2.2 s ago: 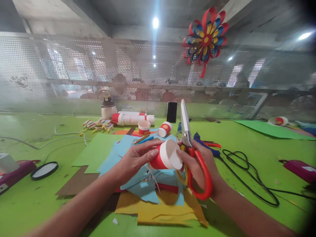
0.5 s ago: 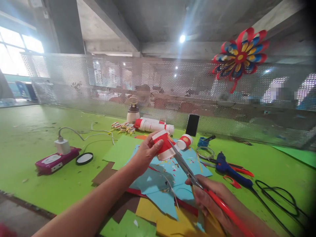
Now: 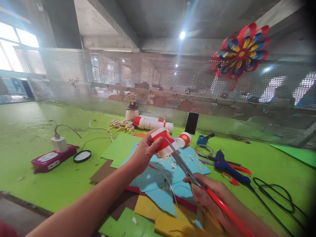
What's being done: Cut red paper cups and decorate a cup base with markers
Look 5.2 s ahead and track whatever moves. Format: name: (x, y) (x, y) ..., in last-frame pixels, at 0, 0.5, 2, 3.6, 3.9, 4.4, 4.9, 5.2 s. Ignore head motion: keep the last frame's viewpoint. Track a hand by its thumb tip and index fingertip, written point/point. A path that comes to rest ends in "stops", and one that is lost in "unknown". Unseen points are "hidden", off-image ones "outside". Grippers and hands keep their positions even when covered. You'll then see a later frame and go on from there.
red-handled scissors: (198, 184) (198, 184) (200, 185) (201, 184) (202, 185) (203, 189) (207, 183) (207, 179)
red and white paper cup: (163, 142) (163, 142) (164, 141) (168, 145) (168, 145) (167, 151) (159, 148) (160, 146)
left hand: (162, 137)/(164, 131) (163, 137)/(164, 131) (164, 146)/(163, 129) (170, 148)/(171, 134) (170, 149)/(171, 136) (159, 145)/(166, 136) (154, 144)/(158, 134) (157, 147)/(158, 136)
right hand: (191, 185)/(184, 187) (190, 179)/(185, 190) (191, 178)/(189, 194) (192, 179)/(187, 193) (191, 181)/(192, 197) (188, 190)/(186, 191) (196, 182)/(191, 187) (194, 180)/(191, 177)

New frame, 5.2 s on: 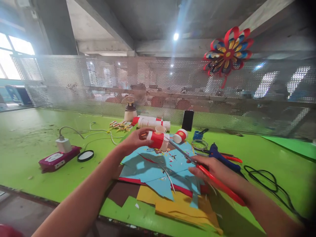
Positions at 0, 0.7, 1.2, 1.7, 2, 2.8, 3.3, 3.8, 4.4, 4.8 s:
red-handled scissors: (200, 167) (192, 171) (192, 170) (193, 168) (196, 167) (194, 167) (195, 168) stops
red and white paper cup: (157, 141) (161, 136) (160, 133) (163, 135) (165, 136) (167, 134) stops
left hand: (154, 142)/(155, 132) (161, 143)/(157, 131) (158, 140)/(153, 129) (162, 143)/(158, 130) (162, 145)/(159, 131) (165, 145)/(161, 129) (167, 144)/(161, 129) (166, 141)/(159, 128) (165, 141)/(161, 130) (163, 137)/(161, 129)
right hand: (188, 169)/(187, 167) (180, 171)/(180, 170) (183, 171)/(185, 165) (185, 170)/(187, 159) (187, 171)/(190, 153) (185, 170)/(187, 152) (186, 168)/(186, 156) (189, 167)/(183, 165) (186, 169)/(181, 168) (184, 169)/(181, 169)

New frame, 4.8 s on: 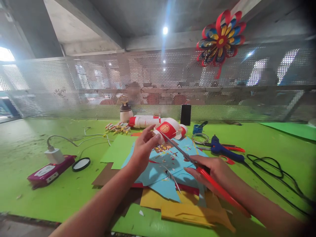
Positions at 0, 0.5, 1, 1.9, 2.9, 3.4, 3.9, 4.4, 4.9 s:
left hand: (161, 135)/(159, 127) (164, 137)/(163, 129) (164, 136)/(163, 130) (162, 136)/(162, 132) (161, 136)/(159, 132) (162, 138)/(161, 132) (166, 141)/(163, 133) (161, 137)/(159, 133) (163, 139)/(160, 133)
right hand: (188, 167)/(184, 167) (186, 167)/(182, 165) (185, 166)/(180, 161) (185, 166)/(181, 163) (185, 167)/(182, 165) (185, 167)/(181, 165) (185, 166)/(181, 163) (186, 166)/(182, 164) (186, 167)/(183, 166)

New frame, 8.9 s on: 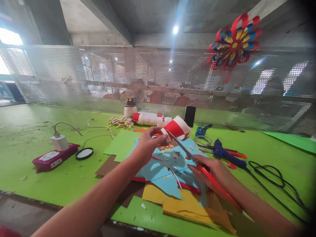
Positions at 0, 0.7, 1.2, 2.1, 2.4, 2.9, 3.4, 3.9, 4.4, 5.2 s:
red and white paper cup: (175, 129) (175, 129) (176, 130) (176, 130) (176, 129) (176, 131) (168, 133) (160, 134) (164, 136) (165, 132)
left hand: (169, 135)/(165, 130) (173, 137)/(166, 130) (172, 137)/(166, 130) (173, 139)/(167, 132) (173, 140)/(166, 132) (172, 140)/(166, 132) (172, 141)/(167, 132) (164, 135)/(160, 127) (164, 134)/(166, 130) (170, 134)/(165, 122)
right hand: (190, 165)/(185, 163) (188, 165)/(184, 160) (188, 165)/(185, 162) (188, 165)/(186, 165) (188, 165)/(186, 163) (188, 164)/(185, 163) (188, 165)/(186, 165) (190, 160)/(188, 156) (193, 158)/(191, 152) (190, 165)/(184, 157)

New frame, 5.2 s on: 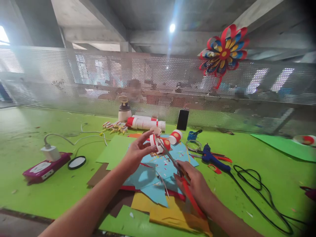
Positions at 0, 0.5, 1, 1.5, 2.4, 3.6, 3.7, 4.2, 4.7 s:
left hand: (157, 146)/(155, 132) (163, 150)/(156, 136) (157, 144)/(154, 133) (160, 146)/(162, 139) (159, 146)/(157, 135) (162, 150)/(158, 135) (162, 150)/(158, 135) (163, 149)/(158, 135) (159, 145)/(155, 134)
right hand: (177, 174)/(172, 166) (172, 178)/(171, 171) (174, 177)/(172, 170) (176, 175)/(175, 170) (182, 175)/(177, 169) (184, 177)/(176, 170) (184, 177)/(176, 169) (186, 178)/(177, 169) (187, 175)/(177, 167)

